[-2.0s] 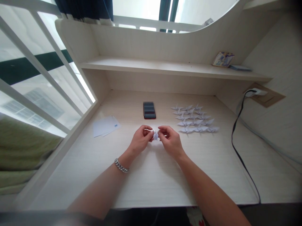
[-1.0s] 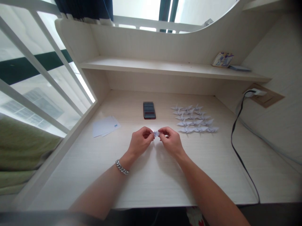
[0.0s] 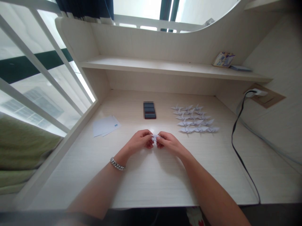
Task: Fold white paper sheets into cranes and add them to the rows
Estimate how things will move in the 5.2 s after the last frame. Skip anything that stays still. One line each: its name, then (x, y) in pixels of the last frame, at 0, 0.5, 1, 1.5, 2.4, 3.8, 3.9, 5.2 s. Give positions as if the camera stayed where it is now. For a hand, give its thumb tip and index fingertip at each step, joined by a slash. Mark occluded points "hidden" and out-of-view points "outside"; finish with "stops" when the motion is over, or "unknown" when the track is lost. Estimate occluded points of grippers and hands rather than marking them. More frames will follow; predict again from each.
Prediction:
white paper crane: (155, 138) (156, 138) (158, 134) (158, 134) (159, 133) (159, 133) (159, 132) (164, 128)
left hand: (155, 137)/(154, 139) (156, 137)/(154, 143) (155, 132)/(155, 138) (156, 132)/(155, 138) (155, 132)/(155, 138) (156, 132)/(154, 138) (156, 132)/(154, 137) (150, 127)/(153, 133)
right hand: (157, 138)/(158, 143) (157, 138)/(159, 143) (161, 133)/(162, 137) (161, 133)/(162, 137) (163, 132)/(163, 137) (168, 127)/(170, 139) (171, 125)/(172, 138) (167, 126)/(168, 134)

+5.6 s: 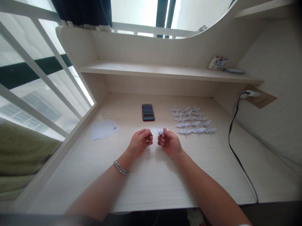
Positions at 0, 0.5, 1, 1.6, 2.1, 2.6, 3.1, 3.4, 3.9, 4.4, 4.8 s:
white paper crane: (159, 132) (159, 132) (159, 132) (156, 128) (163, 119) (164, 108) (163, 108) (164, 108) (164, 107) (165, 109) (165, 109)
left hand: (151, 131)/(150, 135) (151, 133)/(151, 136) (153, 132)/(152, 136) (152, 131)/(150, 134) (151, 132)/(151, 136) (150, 131)/(150, 136) (151, 130)/(150, 136) (151, 130)/(150, 136) (151, 131)/(150, 136) (147, 130)/(146, 131) (120, 129)/(119, 128)
right hand: (164, 129)/(164, 137) (163, 130)/(163, 137) (163, 130)/(164, 137) (157, 133)/(158, 134) (166, 120)/(165, 122) (165, 109)/(165, 111) (165, 109)/(165, 111) (165, 109)/(165, 111) (165, 109)/(165, 110) (162, 123)/(161, 124) (163, 134)/(160, 134)

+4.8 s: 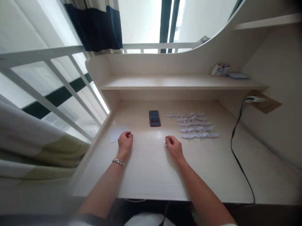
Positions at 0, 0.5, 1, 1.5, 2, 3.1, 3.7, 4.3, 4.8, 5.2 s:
white paper sheet: (117, 134) (115, 134) (117, 132) (148, 139) (155, 147) (158, 149) stops
left hand: (131, 134)/(130, 133) (116, 133)/(111, 133) (112, 131)/(109, 130) (149, 142)/(142, 135) (144, 143)/(142, 140) (153, 149)/(155, 148) (152, 145)/(150, 143) stops
right hand: (167, 139)/(165, 138) (165, 139)/(164, 139) (165, 139)/(164, 139) (155, 140)/(155, 137) (161, 142)/(161, 145) (164, 149)/(162, 147) (163, 145)/(166, 145) stops

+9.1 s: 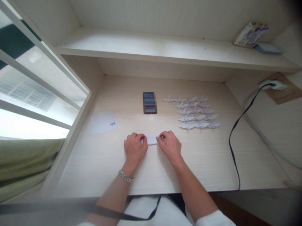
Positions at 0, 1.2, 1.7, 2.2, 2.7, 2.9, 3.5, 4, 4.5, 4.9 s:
left hand: (145, 138)/(145, 138) (145, 147)/(147, 143) (151, 154)/(151, 144) (149, 155)/(152, 145) (146, 158)/(149, 146) (149, 157)/(151, 146) (148, 159)/(148, 147) (151, 144)/(151, 137) (150, 144)/(148, 139) (150, 146)/(148, 134)
right hand: (160, 137)/(160, 137) (148, 152)/(150, 140) (152, 154)/(153, 140) (150, 158)/(151, 144) (149, 157)/(148, 146) (153, 157)/(155, 144) (151, 157)/(152, 144) (152, 158)/(152, 145) (160, 152)/(159, 143) (161, 149)/(159, 141)

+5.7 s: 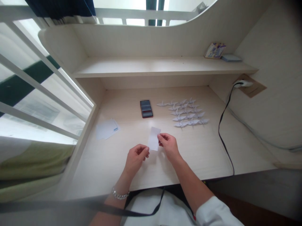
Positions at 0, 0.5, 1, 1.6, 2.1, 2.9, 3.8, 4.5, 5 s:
white paper sheet: (154, 139) (151, 141) (151, 142) (152, 153) (149, 149) stops
left hand: (149, 149)/(149, 151) (146, 144)/(148, 148) (148, 147)/(149, 149) (148, 146)/(148, 149) (146, 143)/(146, 145) stops
right hand: (159, 135)/(157, 137) (156, 138)/(155, 139) (154, 141)/(152, 142) (153, 143)/(153, 146) (150, 149)/(148, 152) (147, 154)/(147, 156) stops

